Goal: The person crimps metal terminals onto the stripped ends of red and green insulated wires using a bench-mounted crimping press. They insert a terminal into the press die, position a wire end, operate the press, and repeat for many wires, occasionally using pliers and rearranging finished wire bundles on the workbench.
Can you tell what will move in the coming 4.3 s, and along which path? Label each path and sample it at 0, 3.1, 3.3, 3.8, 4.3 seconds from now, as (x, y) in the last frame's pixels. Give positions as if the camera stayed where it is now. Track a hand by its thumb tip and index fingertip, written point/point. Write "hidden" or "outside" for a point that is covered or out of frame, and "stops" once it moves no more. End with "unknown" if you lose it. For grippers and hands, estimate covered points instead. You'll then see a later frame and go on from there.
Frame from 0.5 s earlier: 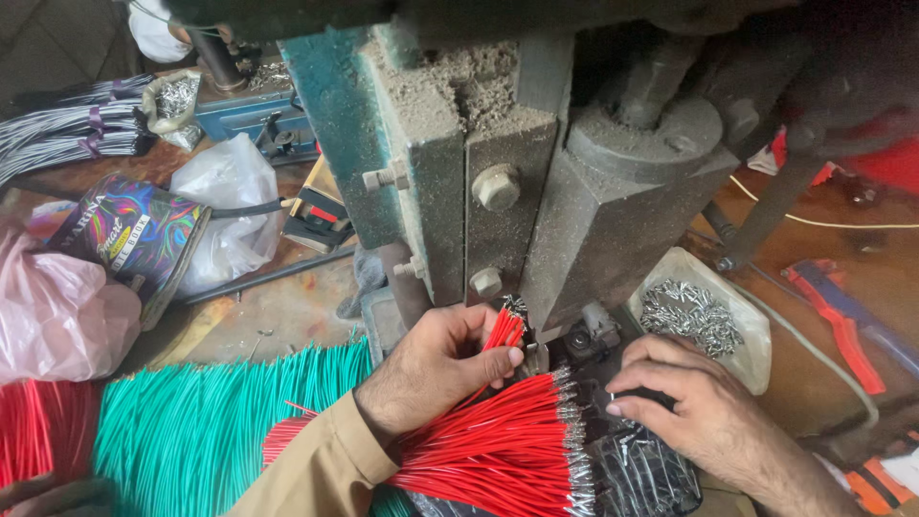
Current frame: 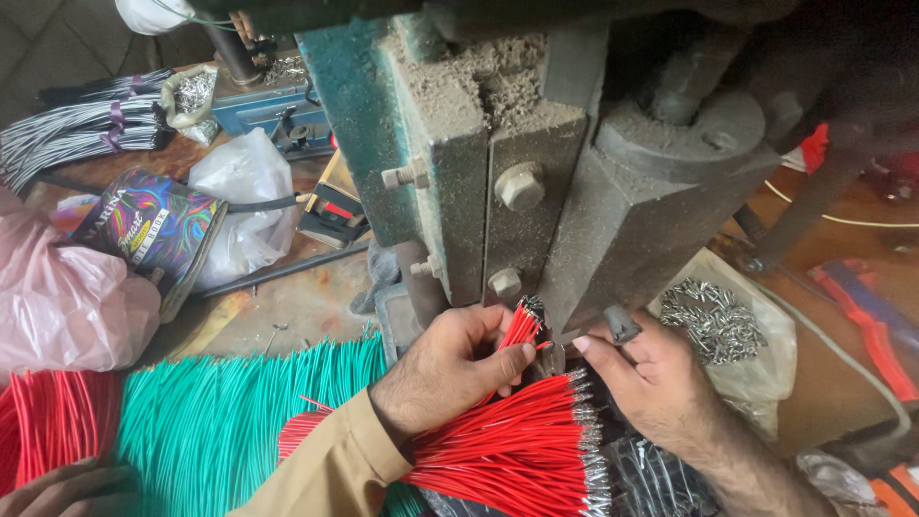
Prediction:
bundle of red wires with metal terminals: (485, 448) (466, 428) (475, 435) (481, 445) (484, 450)
left hand: (530, 356)/(527, 359) (534, 346)/(540, 339) (510, 360)/(505, 366) (533, 353)/(524, 365) (534, 357)/(533, 368)
right hand: (586, 347)/(578, 331) (627, 323)/(618, 312) (593, 345)/(586, 335) (576, 345)/(569, 346) (586, 362)/(572, 350)

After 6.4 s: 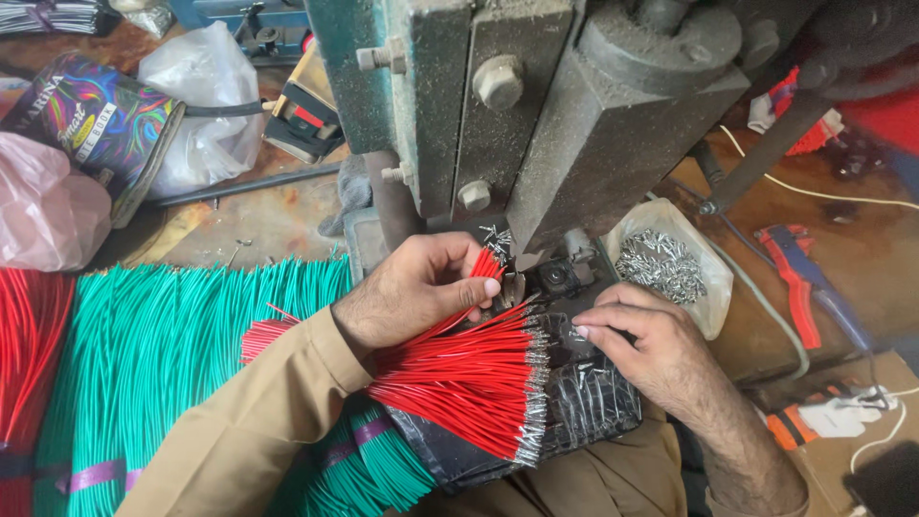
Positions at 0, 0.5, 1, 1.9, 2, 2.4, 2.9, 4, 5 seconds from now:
right hand: (588, 329)/(584, 317) (585, 288)/(579, 283) (534, 276)/(537, 280) (585, 334)/(581, 322) (582, 318)/(580, 310) (544, 276)/(537, 271) (539, 279)/(537, 279) (554, 277)/(550, 268) (583, 345)/(574, 330)

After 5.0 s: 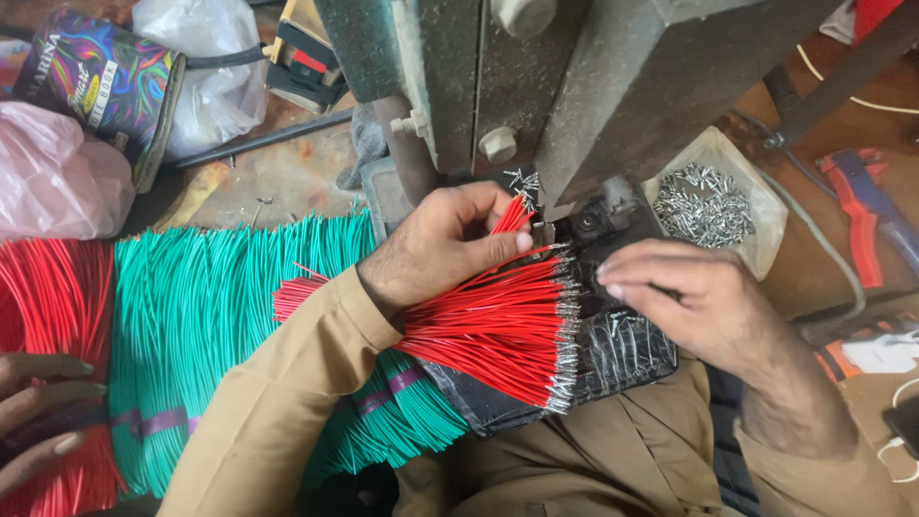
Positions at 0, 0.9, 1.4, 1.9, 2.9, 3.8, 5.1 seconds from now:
right hand: (617, 295)/(607, 279) (569, 224)/(566, 222) (568, 229)/(565, 226) (623, 282)/(624, 270) (568, 225)/(570, 227) (617, 240)/(606, 233) (608, 290)/(602, 275)

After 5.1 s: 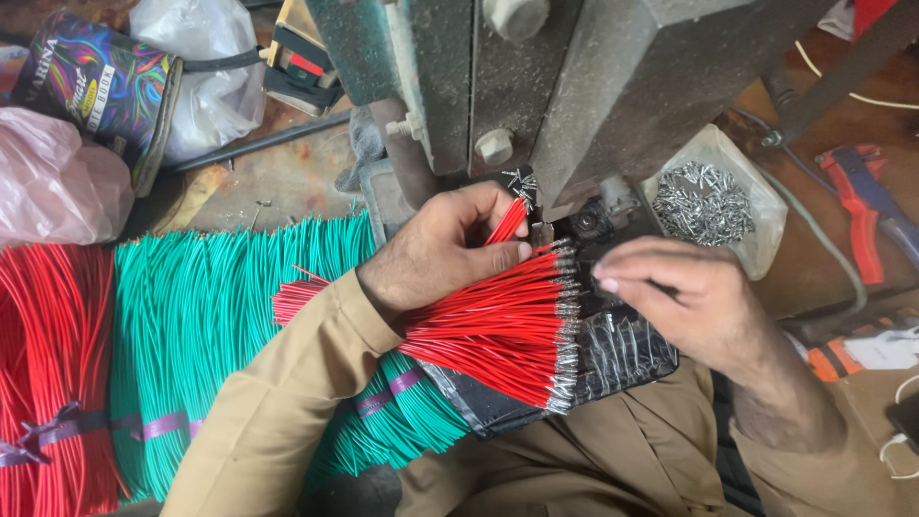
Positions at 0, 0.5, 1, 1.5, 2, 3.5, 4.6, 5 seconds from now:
handful of small metal terminals: hidden hidden hidden hidden (695, 218) (607, 289) stops
left hand: (525, 251)/(514, 241) (520, 232)/(515, 228) (518, 229)/(513, 236) (520, 231)/(515, 240) (525, 260)/(523, 244) (518, 240)/(515, 237) (520, 229)/(517, 236) (520, 227)/(513, 237)
right hand: (607, 290)/(601, 275) (612, 257)/(606, 247) (564, 225)/(564, 225) (563, 230)/(561, 224) (693, 232)/(691, 204) (627, 259)/(626, 244) (566, 226)/(565, 229) (566, 234)/(562, 226)

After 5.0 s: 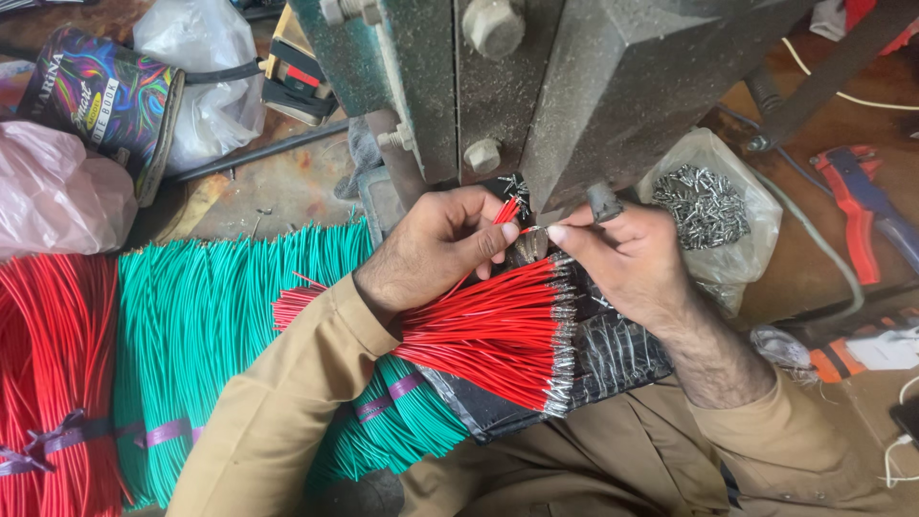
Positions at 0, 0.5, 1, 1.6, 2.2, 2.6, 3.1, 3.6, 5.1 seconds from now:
left hand: (516, 232)/(509, 242) (515, 239)/(512, 235) (515, 230)/(510, 241) (513, 233)/(509, 242) (513, 233)/(516, 231) (515, 237)/(511, 243) (515, 237)/(512, 241) (520, 253)/(515, 245) (515, 241)/(513, 244)
right hand: (562, 238)/(558, 231) (610, 251)/(603, 241) (563, 231)/(561, 226) (559, 234)/(557, 229) (616, 264)/(617, 259) (579, 232)/(572, 221) (563, 230)/(564, 236) (597, 270)/(592, 257) (567, 246)/(560, 236)

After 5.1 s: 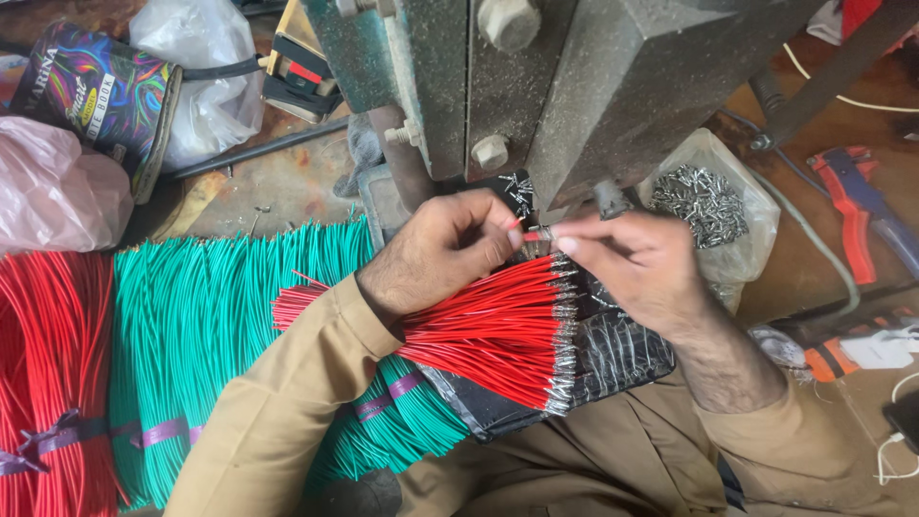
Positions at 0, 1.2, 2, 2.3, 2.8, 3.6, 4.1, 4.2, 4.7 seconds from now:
bundle of red wires with metal terminals: (462, 326) (463, 324) (464, 327) (463, 330) (470, 340) outside outside (632, 503) outside
left hand: (518, 240)/(515, 243) (517, 238)/(512, 241) (518, 235)/(514, 241) (525, 273)/(517, 265) (397, 309)/(431, 265) outside outside outside (575, 473)/(607, 421)
right hand: (569, 245)/(562, 235) (585, 227)/(579, 216) (559, 229)/(561, 231) (625, 260)/(617, 249) (669, 271)/(666, 266) (670, 283)/(668, 284) (683, 347)/(683, 335) (636, 407)/(639, 384) outside

